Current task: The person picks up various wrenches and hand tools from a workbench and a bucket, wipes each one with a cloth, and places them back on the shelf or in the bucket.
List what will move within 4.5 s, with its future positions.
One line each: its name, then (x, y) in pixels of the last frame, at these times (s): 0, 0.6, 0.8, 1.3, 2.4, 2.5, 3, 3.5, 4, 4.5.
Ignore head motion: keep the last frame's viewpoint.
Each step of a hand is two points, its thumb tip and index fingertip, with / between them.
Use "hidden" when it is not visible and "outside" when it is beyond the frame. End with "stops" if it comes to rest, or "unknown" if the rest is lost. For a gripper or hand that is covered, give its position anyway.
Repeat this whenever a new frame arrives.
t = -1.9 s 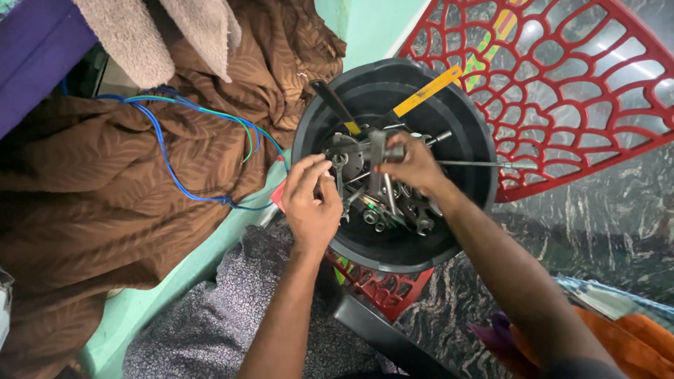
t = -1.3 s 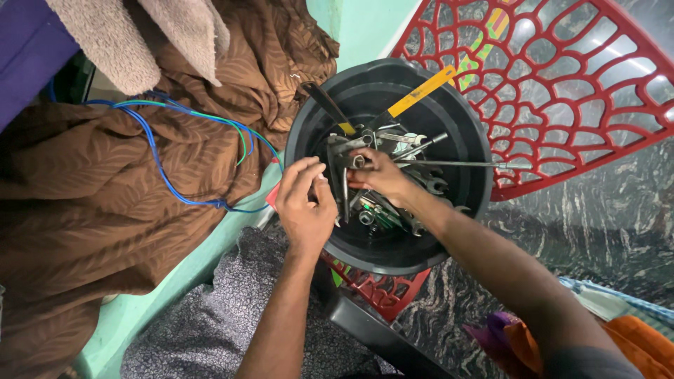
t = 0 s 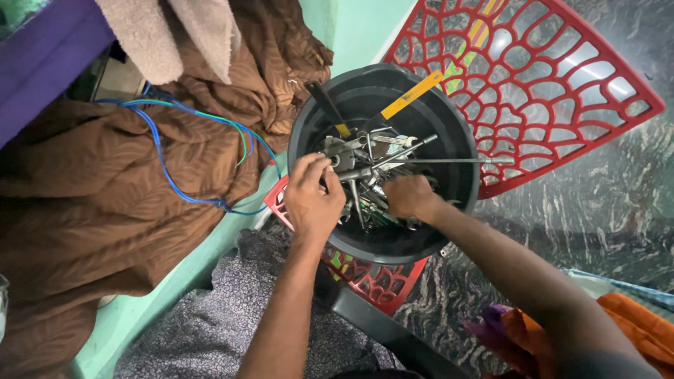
long T-handle socket wrench: (442, 161) (442, 161) (442, 161) (442, 161) (442, 161) (442, 161) (463, 177) (409, 193) (443, 200) (443, 200)
large open-end wrench: (431, 201) (430, 203) (430, 204) hidden (406, 199) (414, 223) (414, 230) stops
right hand: (394, 208)/(396, 198) (390, 209)/(403, 211) (417, 175)/(421, 170) (406, 202)/(420, 188) (403, 215)/(404, 209) (420, 195)/(416, 186) (417, 181)/(414, 174) (409, 215)/(418, 195) (415, 161)/(405, 154) (405, 161)/(406, 152)

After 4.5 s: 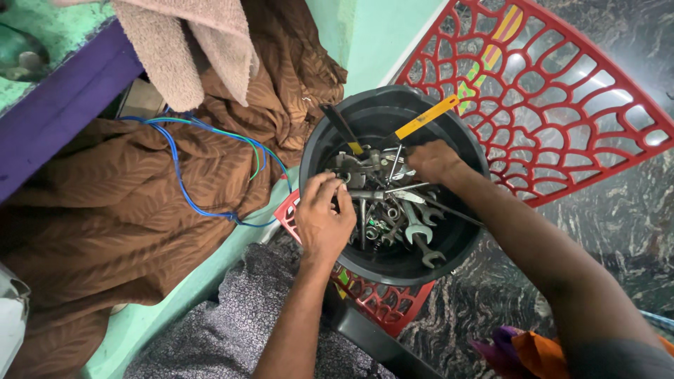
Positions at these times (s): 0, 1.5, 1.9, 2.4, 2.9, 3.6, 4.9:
pink cloth: (187, 34) (187, 34) outside (260, 326) outside (164, 377) outside
small shiny open-end wrench: hidden (248, 278) outside outside outside outside outside
left hand: (342, 186)/(340, 180) (252, 299)/(261, 259) outside/(78, 340) outside outside outside outside
right hand: (416, 175)/(417, 167) (241, 204)/(240, 175) outside (155, 319)/(171, 263) outside (98, 356)/(111, 343) outside

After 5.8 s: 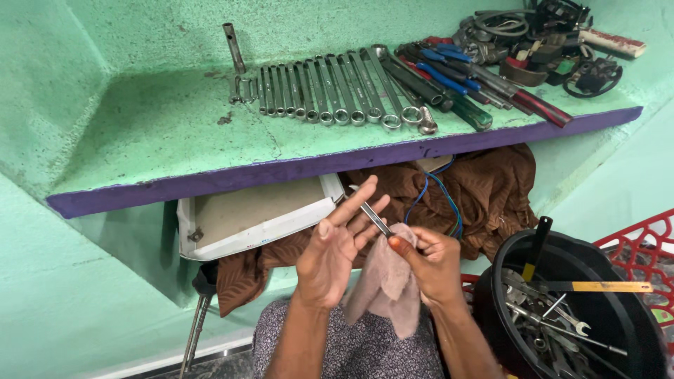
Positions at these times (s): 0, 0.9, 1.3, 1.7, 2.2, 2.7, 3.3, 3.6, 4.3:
pink cloth: (390, 282) (428, 250) (375, 215) (314, 158) (314, 145) (314, 159) (313, 161) (310, 162) (382, 201)
small shiny open-end wrench: (372, 215) (305, 195) (247, 162) (223, 122) (206, 93) hidden hidden hidden (210, 68)
left hand: (325, 226)/(374, 190) (258, 210)/(302, 161) (218, 161)/(236, 126) (183, 60)/(207, 78) (208, 70)/(206, 100) (216, 95)/(220, 96) (222, 84)/(223, 88) (221, 91)/(220, 85) (295, 144)/(286, 124)
right hand: (391, 244)/(391, 230) (354, 232)/(347, 216) (291, 192)/(283, 179) (219, 113)/(224, 113) (227, 111)/(227, 110) (214, 144)/(216, 131) (213, 143)/(213, 130) (230, 153)/(222, 117) (387, 184)/(394, 144)

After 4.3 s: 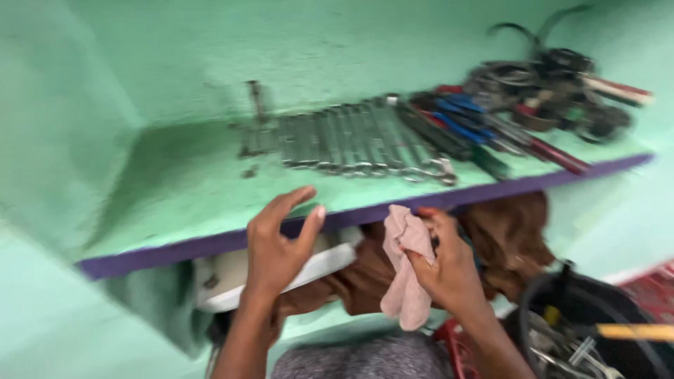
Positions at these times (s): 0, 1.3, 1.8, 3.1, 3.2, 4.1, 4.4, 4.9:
pink cloth: (406, 263) (553, 182) stops
left hand: (322, 213)/(313, 192) (413, 252)/(399, 233) (576, 342)/(569, 318) (580, 345)/(575, 325) (581, 346)/(576, 326) (599, 362)/(590, 345) (598, 374)/(583, 368) (599, 371)/(583, 368)
right hand: (413, 248)/(419, 210) (653, 319)/(657, 312) outside outside outside outside outside outside/(593, 373)

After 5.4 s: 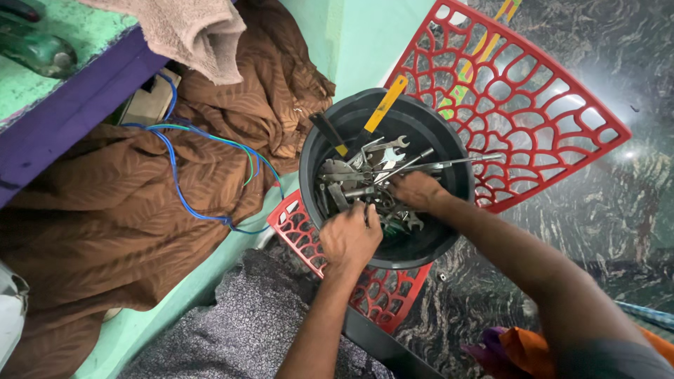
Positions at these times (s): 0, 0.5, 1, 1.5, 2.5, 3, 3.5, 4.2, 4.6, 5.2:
pink cloth: (190, 29) (190, 29) (190, 29) (190, 29) (190, 29) outside (236, 42) (238, 300) (214, 312) (217, 293)
small steel open-end wrench: hidden hidden (362, 225) (252, 308) outside outside outside outside outside (125, 375)
left hand: (371, 206)/(362, 212) (370, 207)/(364, 211) (330, 265)/(314, 231) (267, 343)/(279, 313) outside/(102, 376) outside outside outside/(53, 367) outside/(128, 338) outside
right hand: (400, 196)/(393, 185) (421, 189)/(423, 190) (388, 208)/(394, 220) (236, 263)/(254, 273) (87, 50)/(133, 8) (96, 42)/(133, 74) outside outside (98, 348)/(120, 332) (160, 326)/(157, 308)

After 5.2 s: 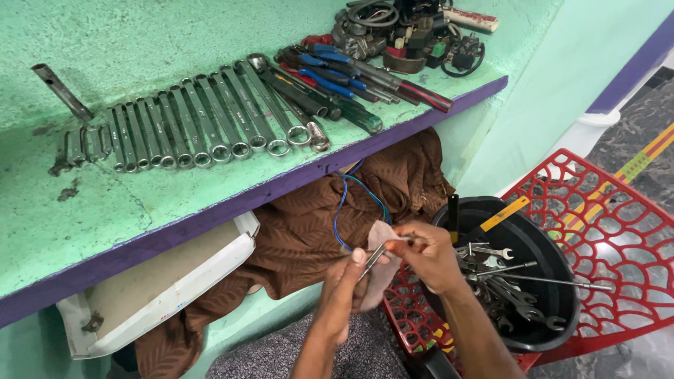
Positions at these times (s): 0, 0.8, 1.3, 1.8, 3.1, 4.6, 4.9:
pink cloth: (379, 263) (378, 258) (366, 284) (372, 269) (347, 286) (231, 287) (216, 243)
small steel open-end wrench: (375, 258) (359, 244) (367, 242) (386, 229) (318, 226) (105, 231) (23, 156)
left hand: (355, 250)/(384, 262) (334, 238)/(353, 232) (346, 242)/(357, 230) (356, 252)/(347, 233) (291, 231)/(310, 193) (64, 239)/(73, 186) outside
right hand: (390, 246)/(388, 238) (396, 235)/(392, 242) (372, 256)/(364, 257) (386, 231)/(386, 233) (344, 263)/(345, 266) (161, 250)/(146, 245) (52, 160)/(40, 152)

